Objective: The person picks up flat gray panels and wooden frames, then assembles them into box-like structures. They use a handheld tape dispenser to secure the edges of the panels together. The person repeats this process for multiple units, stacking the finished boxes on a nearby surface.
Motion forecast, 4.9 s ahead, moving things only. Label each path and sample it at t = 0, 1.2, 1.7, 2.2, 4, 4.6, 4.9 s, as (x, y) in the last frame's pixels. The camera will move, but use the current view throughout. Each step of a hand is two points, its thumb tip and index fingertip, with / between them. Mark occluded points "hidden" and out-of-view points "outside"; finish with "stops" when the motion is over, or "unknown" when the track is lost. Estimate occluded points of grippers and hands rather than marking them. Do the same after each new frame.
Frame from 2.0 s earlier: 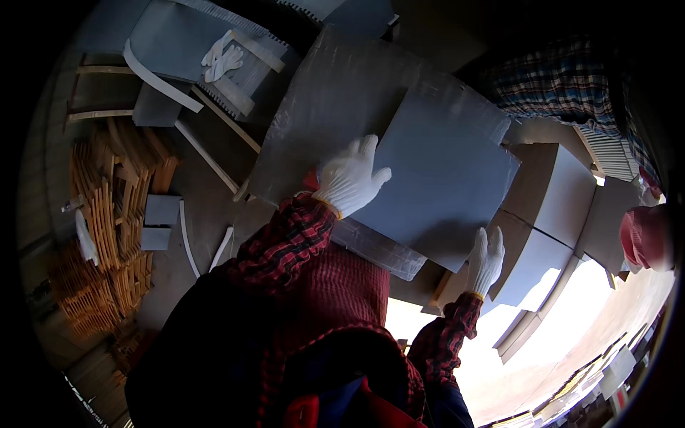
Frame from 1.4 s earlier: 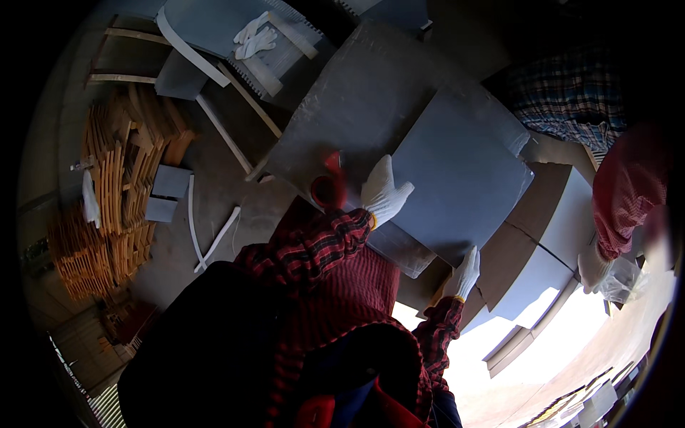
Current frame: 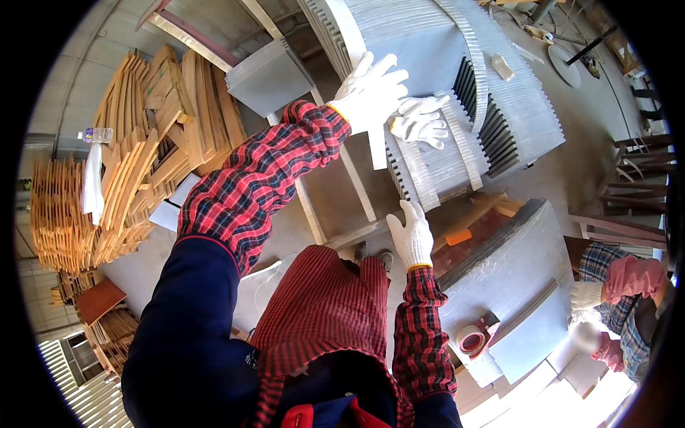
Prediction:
loose white work glove: (424, 106) (424, 106) (424, 106) (424, 106) (468, 49) (438, 53) (399, 74)
long ribbed foam strip: (474, 59) (474, 59) (473, 13) (454, 11) stops
left hand: (392, 104)/(398, 92) (365, 23)/(366, 10) (369, 27)/(372, 12) (367, 25)/(369, 12) (361, 22)/(364, 10) stops
right hand: (390, 218)/(404, 202) (421, 145)/(420, 148) (505, 47)/(501, 46) (469, 89)/(470, 95) (445, 54)/(461, 52) (407, 63)/(432, 60) (374, 81)/(399, 73)

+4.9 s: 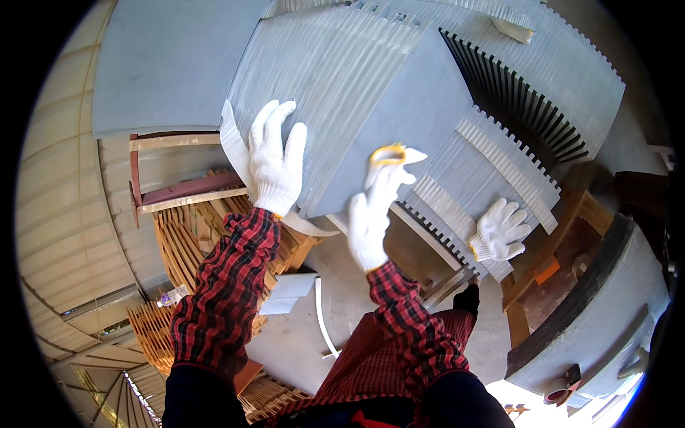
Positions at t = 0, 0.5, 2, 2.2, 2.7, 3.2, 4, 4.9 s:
gray square panel: (396, 123) (396, 123) (367, 152) (372, 150) (388, 160) (434, 183) (492, 406) outside
loose white work glove: (391, 169) (481, 101) hidden hidden (469, 192) stops
left hand: (298, 128)/(288, 106) (305, 119)/(293, 97) (343, 161)/(310, 104) (343, 161)/(312, 104) (346, 157)/(314, 104) (347, 148)/(316, 99) (440, 334)/(459, 324) outside
right hand: (370, 187)/(395, 150) (456, 114)/(465, 102) (394, 144)/(357, 114) (403, 146)/(360, 118) (419, 157)/(388, 136) (466, 170)/(468, 167) outside unknown

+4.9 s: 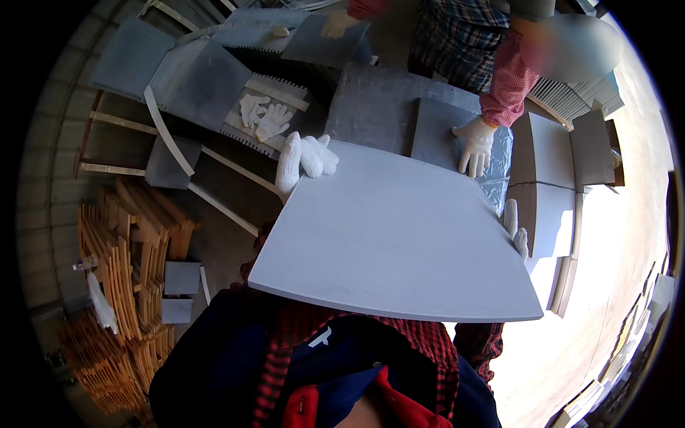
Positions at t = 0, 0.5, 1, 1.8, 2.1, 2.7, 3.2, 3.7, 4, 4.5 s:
gray square panel: (391, 235) (409, 225) (446, 198) (457, 153) (456, 151) stops
left hand: (290, 151)/(308, 144) (355, 173)/(373, 176) (399, 167)/(393, 177) (414, 138)/(399, 138) (410, 144)/(395, 145) (419, 175)/(392, 172) (416, 222)/(416, 209) (271, 288)/(271, 276) (252, 278)/(254, 268) (200, 269)/(208, 268)
right hand: (519, 228)/(505, 205) (495, 261)/(486, 250) (502, 231)/(496, 229) (502, 174)/(498, 173) (507, 177)/(513, 170) (492, 180)/(487, 185) (497, 170)/(501, 163) (294, 241)/(289, 233) (275, 231)/(273, 222) (265, 149)/(277, 125)

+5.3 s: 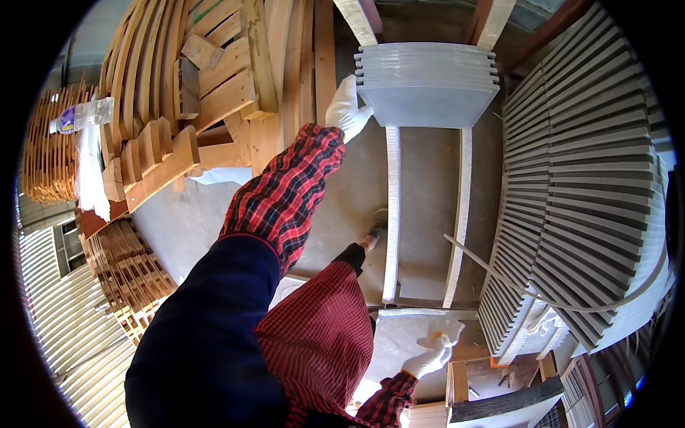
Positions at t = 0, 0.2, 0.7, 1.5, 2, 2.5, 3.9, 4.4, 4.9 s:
gray square panel: (426, 105) (428, 105) (428, 109) (425, 112) (438, 140) (405, 278) (554, 368) (554, 364) (552, 362)
loose white work glove: (444, 336) (408, 306) (407, 316) (392, 309) (386, 312) (425, 385) (539, 402) (563, 366) (510, 385)
left hand: (372, 109)/(356, 77) (377, 106)/(357, 76) (379, 108)/(358, 78) (384, 111)/(366, 92) (404, 148)/(403, 140) (355, 291)/(348, 267) (576, 394)/(559, 372) (564, 391)/(577, 366) (564, 391)/(577, 365)
right hand: (444, 340)/(446, 338) (408, 319)/(412, 315) (402, 328)/(406, 325) (384, 323)/(386, 321) (374, 328)/(378, 322) (397, 383)/(402, 373) (517, 401)/(529, 396) (569, 352)/(574, 343) (499, 358)/(506, 349)

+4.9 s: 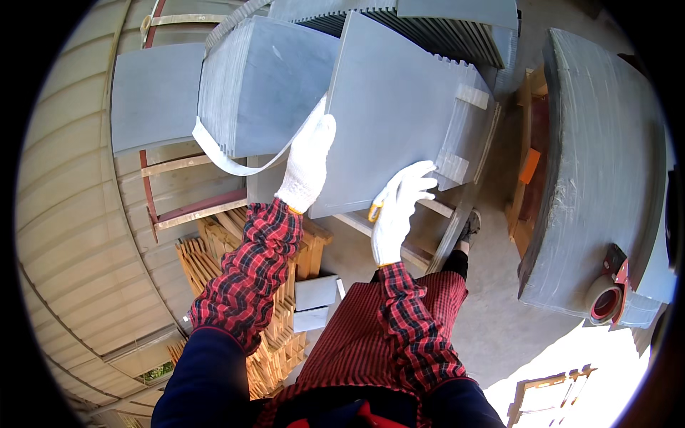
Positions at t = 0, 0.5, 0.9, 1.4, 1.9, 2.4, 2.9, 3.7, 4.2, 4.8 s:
gray square panel: (385, 116) (382, 113) (386, 121) (381, 123) (381, 115) (389, 116) (304, 264) (402, 422) outside hidden
loose white work glove: (401, 187) (351, 188) (431, 177) (445, 175) (424, 180) (473, 170) (421, 131) (414, 118) stops
left hand: (329, 116)/(329, 98) (317, 115)/(332, 107) (327, 119)/(329, 101) (322, 116)/(327, 99) (335, 124)/(335, 104) (366, 147)/(356, 144) (270, 304)/(279, 291) outside outside (614, 383)/(627, 345)
right hand: (388, 193)/(404, 177) (346, 207)/(353, 182) (429, 174)/(434, 162) (451, 161)/(453, 154) (433, 168)/(424, 167) (488, 171)/(493, 157) (435, 133)/(449, 120) (502, 382)/(458, 358) unknown

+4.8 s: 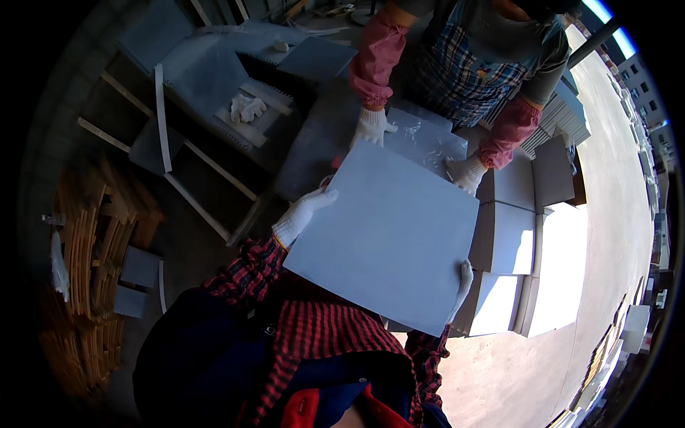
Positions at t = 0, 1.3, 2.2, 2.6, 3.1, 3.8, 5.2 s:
gray square panel: (387, 235) (407, 169) (405, 170) (411, 164) hidden hidden hidden
stack of gray panels: hidden hidden hidden hidden (407, 181) (409, 194) (380, 185)
left hand: (332, 186)/(346, 186) (374, 157)/(359, 152) (370, 171)/(348, 162) (374, 176)/(360, 158) (327, 215)/(330, 211) (423, 224)/(431, 218) (411, 198)/(408, 193)
right hand: (452, 271)/(458, 260) (451, 183)/(446, 188) (435, 206)/(431, 208) (442, 193)/(437, 197) (425, 213)/(437, 212) (416, 237)/(421, 225) (381, 217)/(378, 210)

